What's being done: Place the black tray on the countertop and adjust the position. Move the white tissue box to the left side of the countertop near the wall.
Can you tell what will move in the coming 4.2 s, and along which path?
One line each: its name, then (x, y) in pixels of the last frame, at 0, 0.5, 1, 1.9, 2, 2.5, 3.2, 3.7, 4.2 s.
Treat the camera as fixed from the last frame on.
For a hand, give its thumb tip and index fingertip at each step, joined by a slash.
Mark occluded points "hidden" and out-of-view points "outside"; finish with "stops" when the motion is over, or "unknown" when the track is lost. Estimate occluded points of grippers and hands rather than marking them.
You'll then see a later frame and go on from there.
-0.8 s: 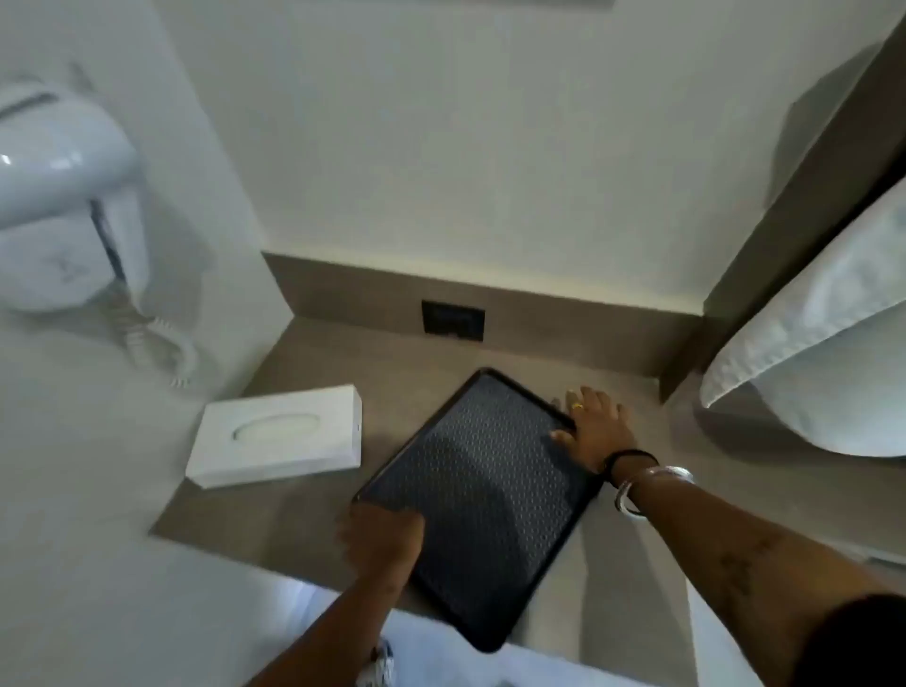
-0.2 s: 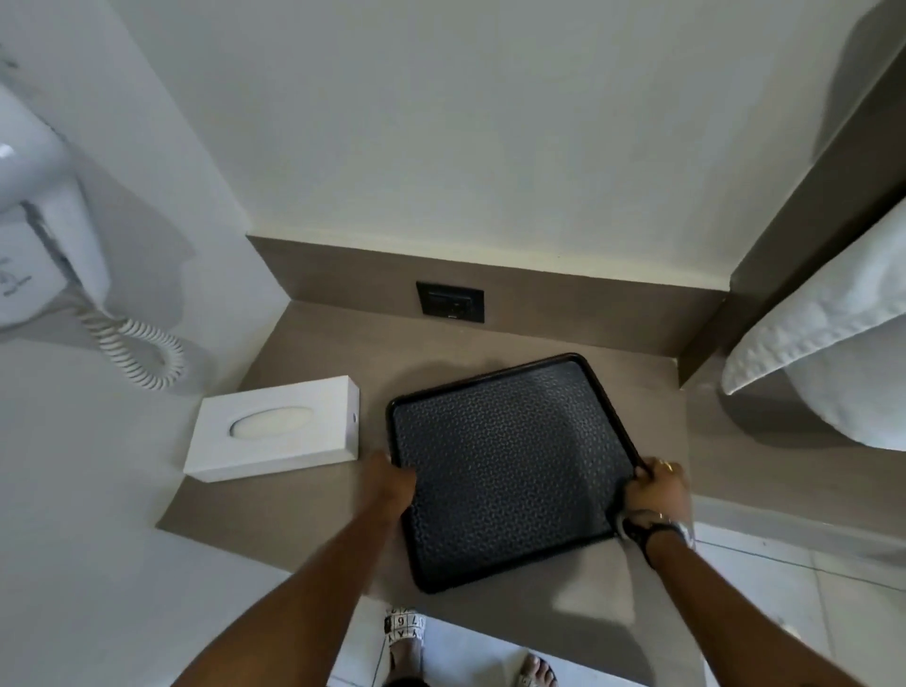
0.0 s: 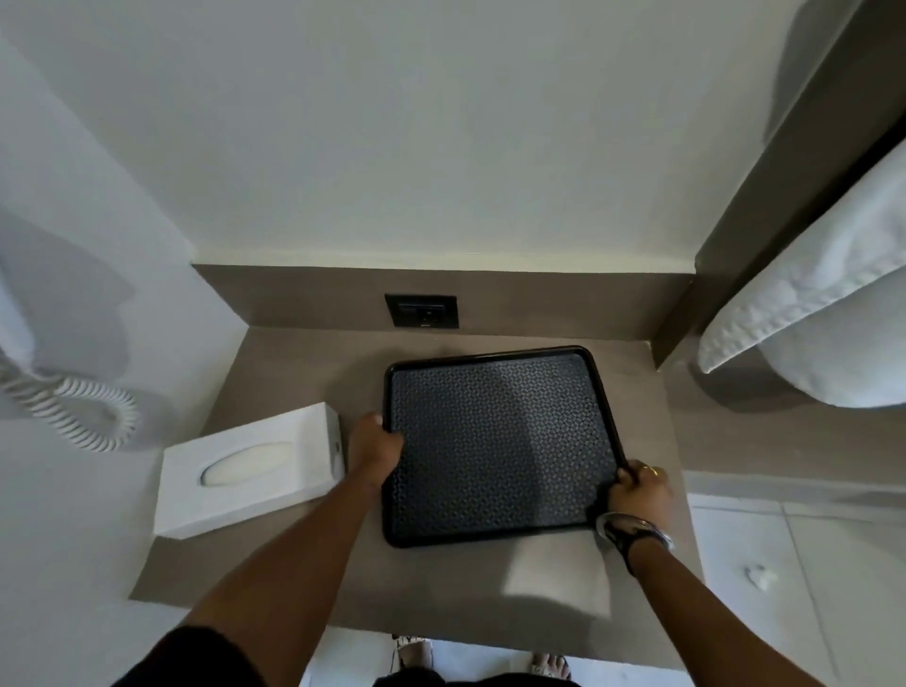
black rectangular tray: (498, 442) (482, 440) (484, 434) (486, 407) stops
white tissue box: (251, 467) (251, 467) (251, 467) (251, 467) (251, 467) (257, 465) (246, 407) (239, 406) (230, 377)
left hand: (392, 437)/(395, 446) (386, 417)/(374, 410) (439, 547)/(422, 494) (408, 488)/(386, 420) (370, 494)/(349, 413) (252, 517)/(253, 416) (288, 414)/(214, 387) (270, 465)/(252, 403) (261, 423)/(241, 373)
right hand: (627, 479)/(626, 472) (588, 491)/(614, 489) (478, 551)/(519, 502) (410, 555)/(432, 488) (378, 575)/(393, 506) (321, 585)/(351, 513) (325, 587)/(346, 509) (325, 589)/(348, 514) (326, 580)/(348, 508)

